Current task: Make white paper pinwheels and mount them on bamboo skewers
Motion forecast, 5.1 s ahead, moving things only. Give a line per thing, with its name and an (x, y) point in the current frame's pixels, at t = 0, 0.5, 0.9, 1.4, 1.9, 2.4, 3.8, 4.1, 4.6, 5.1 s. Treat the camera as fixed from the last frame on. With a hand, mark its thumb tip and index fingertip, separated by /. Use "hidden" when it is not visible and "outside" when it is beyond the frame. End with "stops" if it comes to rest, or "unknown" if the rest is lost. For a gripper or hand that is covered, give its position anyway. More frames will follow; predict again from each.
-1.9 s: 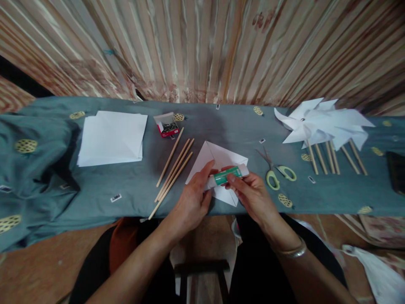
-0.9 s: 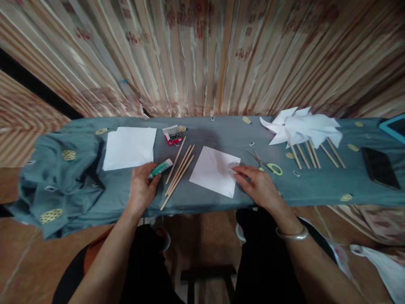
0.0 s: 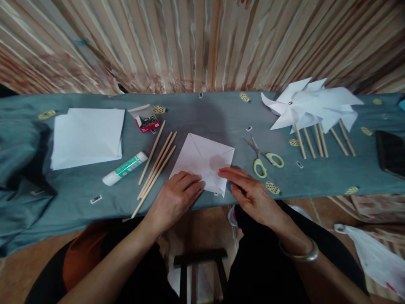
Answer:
white paper square with diagonal cuts: (203, 165) (202, 162) (202, 161) (202, 160) (201, 161) (202, 162) (202, 161) (202, 162) (205, 164) (207, 174)
left hand: (199, 191)/(205, 184) (200, 190)/(204, 182) (200, 187)/(207, 180) (199, 190)/(207, 180) (199, 190)/(206, 180) (199, 188)/(205, 178) (200, 187)/(205, 179) (199, 186)/(205, 179) (193, 185)/(202, 177) (207, 203)/(211, 190)
right hand: (233, 187)/(216, 176) (214, 179)/(212, 178) (211, 172)/(209, 173) (210, 172)/(206, 170) (211, 175)/(203, 172) (210, 174)/(205, 172) (207, 173)/(200, 168) (217, 161)/(211, 148) (224, 152)/(223, 143) (233, 175)/(233, 167)

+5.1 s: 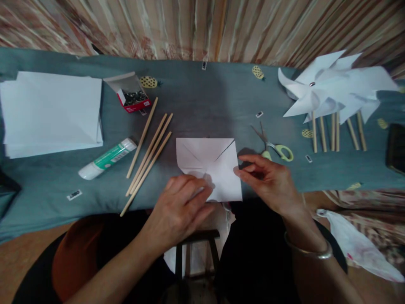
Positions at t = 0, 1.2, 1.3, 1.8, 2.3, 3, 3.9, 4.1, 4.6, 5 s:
left hand: (208, 202)/(213, 188) (207, 208)/(217, 195) (207, 207)/(216, 194) (208, 207)/(217, 195) (209, 205)/(216, 194) (209, 205)/(218, 193) (208, 205)/(217, 194) (208, 205)/(218, 194) (201, 207)/(211, 195) (185, 185)/(195, 173)
right hand: (238, 170)/(238, 159) (220, 179)/(218, 180) (220, 179)/(218, 178) (219, 180)/(215, 180) (220, 181)/(214, 177) (217, 182)/(207, 175) (229, 165)/(220, 147) (228, 147)/(222, 128) (225, 153)/(225, 142) (238, 162)/(240, 156)

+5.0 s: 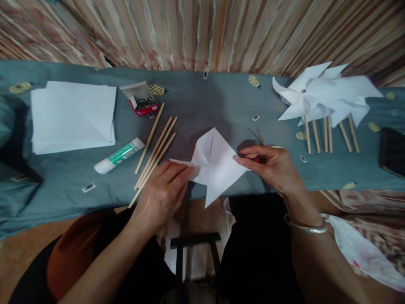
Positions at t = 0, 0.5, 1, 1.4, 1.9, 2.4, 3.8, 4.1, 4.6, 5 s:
left hand: (188, 180)/(197, 169) (214, 196)/(219, 185) (209, 199)/(217, 187) (208, 200)/(216, 189) (208, 203)/(218, 186) (209, 206)/(219, 193) stops
right hand: (236, 160)/(238, 155) (235, 177)/(234, 166) (242, 177)/(230, 173) (239, 183)/(229, 182) (226, 184)/(219, 179) (221, 178)/(217, 170) (219, 178)/(213, 174) (219, 178)/(213, 175) stops

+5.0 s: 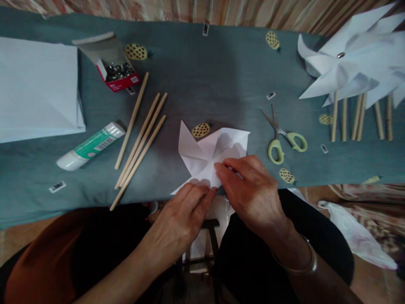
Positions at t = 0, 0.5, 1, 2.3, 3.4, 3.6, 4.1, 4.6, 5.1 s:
white paper square with diagonal cuts: (211, 160) (211, 161) (210, 161) (210, 163) (214, 161) (216, 157) (225, 160) (224, 156) (213, 161)
left hand: (209, 208)/(221, 192) (209, 209)/(220, 192) (211, 208)/(220, 192) (210, 203)/(215, 190) (200, 198)/(210, 187) (192, 187)/(201, 175) (203, 190)/(208, 177) (215, 187)/(220, 178) (192, 180)/(199, 170)
right hand: (223, 174)/(216, 167) (220, 174)/(214, 168) (219, 176)/(211, 166) (215, 177)/(208, 167) (245, 140)/(239, 120) (253, 146)/(250, 128) (274, 156)/(274, 132) (265, 156)/(265, 129) (254, 160)/(254, 139)

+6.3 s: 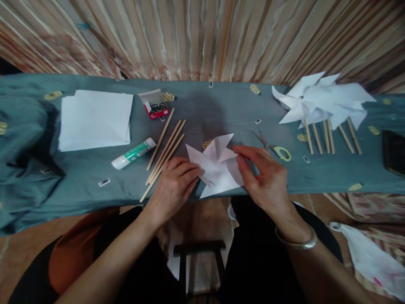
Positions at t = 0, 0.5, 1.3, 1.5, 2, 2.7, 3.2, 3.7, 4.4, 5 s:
left hand: (198, 177)/(204, 171) (205, 170)/(207, 166) (208, 190)/(216, 173) (199, 186)/(210, 169) (215, 195)/(221, 187) (215, 190)/(217, 188) (214, 190)/(220, 181) (213, 184)/(218, 177) stops
right hand: (240, 159)/(229, 151) (236, 183)/(226, 175) (247, 166)/(248, 146) (241, 173)/(240, 157) (244, 182)/(232, 176) (233, 183)/(226, 183) (224, 172)/(221, 174) (223, 168)/(221, 174) (224, 167)/(222, 173) (221, 168)/(217, 168)

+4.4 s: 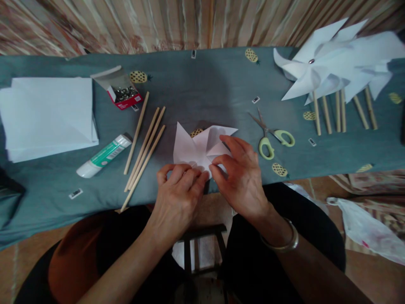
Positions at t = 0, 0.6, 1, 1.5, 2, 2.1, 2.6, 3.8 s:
left hand: (205, 184)/(210, 175) (205, 184)/(209, 175) (204, 184)/(209, 175) (204, 183)/(209, 175) (204, 184)/(212, 177) (203, 185)/(210, 176) (172, 170)/(179, 164) (197, 152)/(199, 156)
right hand: (215, 163)/(214, 170) (211, 166)/(207, 164) (210, 166)/(207, 164) (210, 166)/(206, 163) (209, 167)/(205, 160) stops

